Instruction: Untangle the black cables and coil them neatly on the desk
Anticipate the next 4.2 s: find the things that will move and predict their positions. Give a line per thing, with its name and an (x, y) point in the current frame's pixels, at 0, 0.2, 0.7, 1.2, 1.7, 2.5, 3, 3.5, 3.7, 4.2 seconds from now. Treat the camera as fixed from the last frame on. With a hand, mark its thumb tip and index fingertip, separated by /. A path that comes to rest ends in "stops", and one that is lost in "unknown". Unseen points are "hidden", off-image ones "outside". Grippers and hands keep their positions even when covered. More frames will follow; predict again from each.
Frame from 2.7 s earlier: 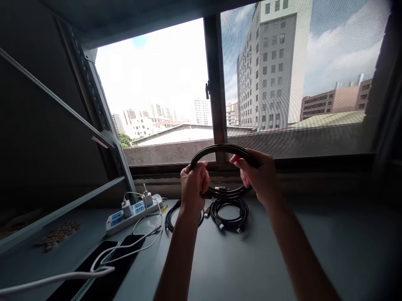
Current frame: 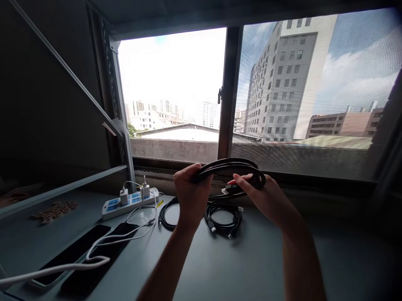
coiled black cable: (226, 178) (227, 178) (218, 174) (217, 183) (218, 185) (220, 181) (210, 173) (222, 178) (223, 176) (235, 180)
left hand: (213, 168)/(200, 185) (213, 169)/(200, 186) (199, 164)/(192, 183) (204, 164)/(195, 178) (207, 165)/(198, 176) (212, 167)/(193, 178) (206, 164)/(189, 175) (217, 167)/(202, 174) (218, 165)/(211, 173) (220, 179)/(219, 179)
right hand: (235, 176)/(230, 184) (235, 177)/(230, 181) (225, 177)/(220, 182) (220, 185)/(217, 188) (226, 169)/(226, 163) (226, 170)/(230, 157) (231, 166)/(224, 152) (229, 163)/(227, 151) (234, 161)/(233, 151) (245, 163)/(244, 158)

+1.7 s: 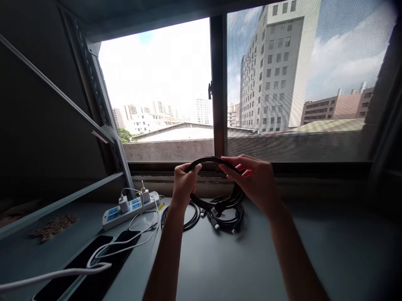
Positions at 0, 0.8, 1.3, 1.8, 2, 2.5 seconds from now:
coiled black cable: (215, 183) (216, 179) (206, 172) (220, 176) (220, 173) (233, 175)
left hand: (202, 164)/(194, 176) (207, 166)/(189, 179) (200, 163)/(184, 176) (213, 165)/(199, 173) (214, 163)/(208, 172) (218, 177)/(217, 177)
right hand: (221, 167)/(221, 160) (221, 167)/(225, 153) (227, 163)/(218, 149) (225, 159)/(221, 147) (230, 157)/(227, 146) (241, 157)/(239, 153)

